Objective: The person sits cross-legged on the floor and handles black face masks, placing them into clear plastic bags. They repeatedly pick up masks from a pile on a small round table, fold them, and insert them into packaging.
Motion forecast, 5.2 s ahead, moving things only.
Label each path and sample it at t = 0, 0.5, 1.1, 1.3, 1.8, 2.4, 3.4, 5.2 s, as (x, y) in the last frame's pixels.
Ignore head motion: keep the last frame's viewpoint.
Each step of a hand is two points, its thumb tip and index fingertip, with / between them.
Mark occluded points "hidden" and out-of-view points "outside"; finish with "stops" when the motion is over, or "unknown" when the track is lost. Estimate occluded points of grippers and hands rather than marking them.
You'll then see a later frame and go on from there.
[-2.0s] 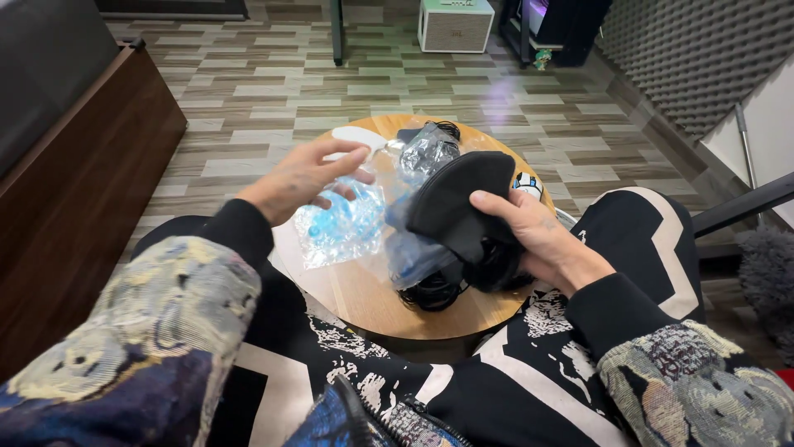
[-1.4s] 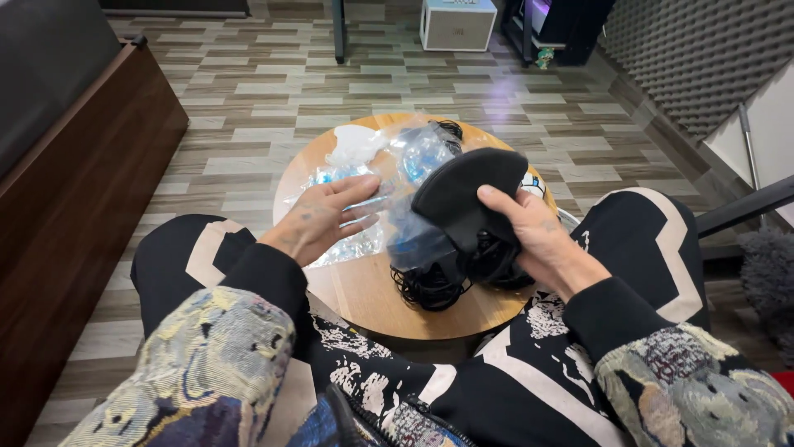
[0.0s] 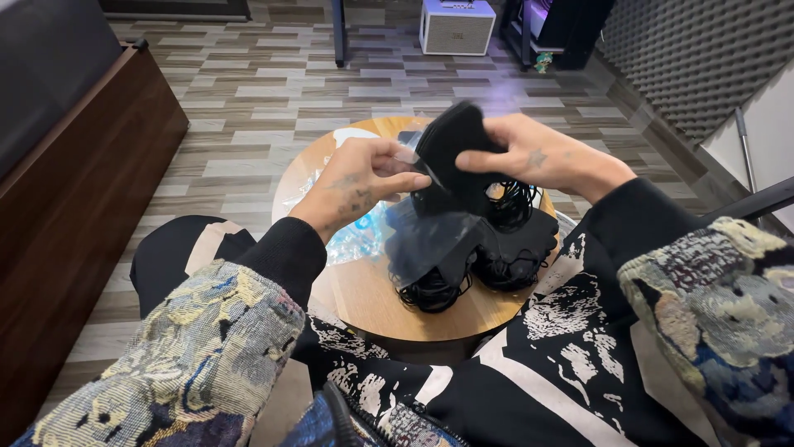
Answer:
stack of black face masks: (457, 161) (436, 209) (441, 189) (431, 198) (429, 204) (373, 176) (440, 191) hidden
clear plastic bag: (424, 230) (427, 226) (429, 195) (429, 202) (429, 208) (370, 166) (439, 200) hidden
left hand: (431, 187)/(419, 166) (437, 178)/(432, 155) (402, 172)/(394, 169) (412, 191)/(400, 179) (434, 197)/(419, 183) (379, 161)/(360, 169) (421, 179)/(418, 192) (282, 177)/(287, 175)
right hand: (443, 158)/(445, 160) (452, 187)/(444, 184) (463, 184)/(477, 197) (448, 195)/(461, 207) (453, 196)/(459, 210) (498, 172)/(490, 181) (463, 197)/(467, 194) outside

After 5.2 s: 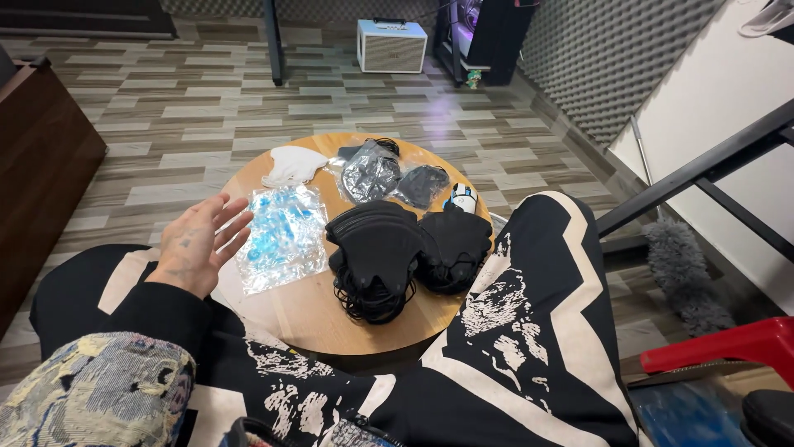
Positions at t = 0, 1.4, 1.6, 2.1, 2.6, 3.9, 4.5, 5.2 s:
black face mask: (376, 245) (376, 245) (376, 245) (376, 245) (380, 241) (305, 240) (311, 244) (291, 225)
black face mask: hidden hidden hidden hidden hidden (382, 244) (384, 241) (360, 249)
left hand: (218, 199)/(224, 197) (244, 207)/(248, 203) (278, 213)/(281, 216) (307, 250)/(312, 248) (305, 249)/(311, 247) (295, 224)/(295, 232) (303, 230)/(300, 235) (304, 222)/(308, 232)
right hand: (761, 229)/(747, 225) (710, 212)/(702, 215) (645, 188)/(640, 192) (399, 254)/(418, 228) (419, 231)/(423, 226) (420, 240)/(427, 231) (417, 235)/(427, 229) (397, 228)/(389, 233)

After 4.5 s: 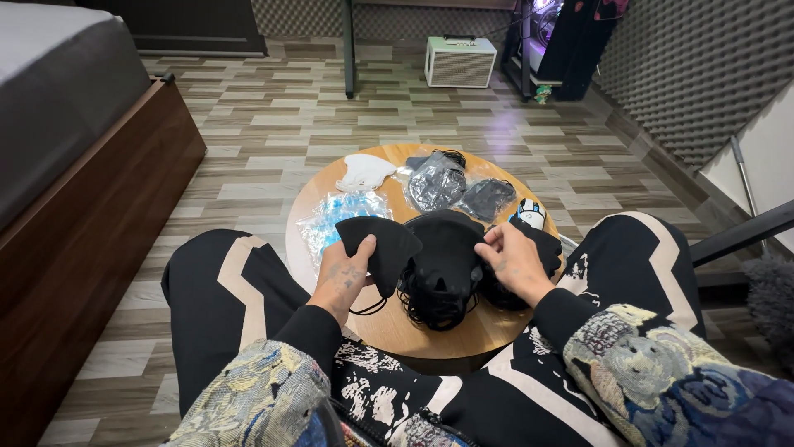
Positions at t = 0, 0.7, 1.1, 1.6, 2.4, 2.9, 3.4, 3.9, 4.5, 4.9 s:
black face mask: (382, 246) (365, 227) hidden hidden hidden hidden hidden hidden hidden hidden
black face mask: (444, 251) (426, 255) (407, 243) (410, 244) (402, 235) (372, 234) (370, 230) hidden hidden hidden
black face mask: hidden hidden hidden hidden hidden (441, 251) (452, 241) (398, 232) (399, 235) (384, 231)
left hand: (376, 232)/(370, 237) (376, 224)/(376, 235) (373, 203)/(394, 233) (390, 212)/(400, 228) (400, 219)/(404, 235) (365, 222)/(368, 237) (359, 223)/(362, 233) (378, 219)/(387, 231) (385, 213)/(394, 232) (368, 214)/(381, 233)
right hand: (478, 248)/(488, 243) (464, 238)/(455, 242) (441, 233)/(441, 229) (441, 225)/(431, 231) (435, 211)/(427, 225) (462, 260)/(479, 238) (498, 222)/(495, 219) (435, 221)/(439, 209) (462, 202)/(464, 217) (514, 205)/(542, 194)

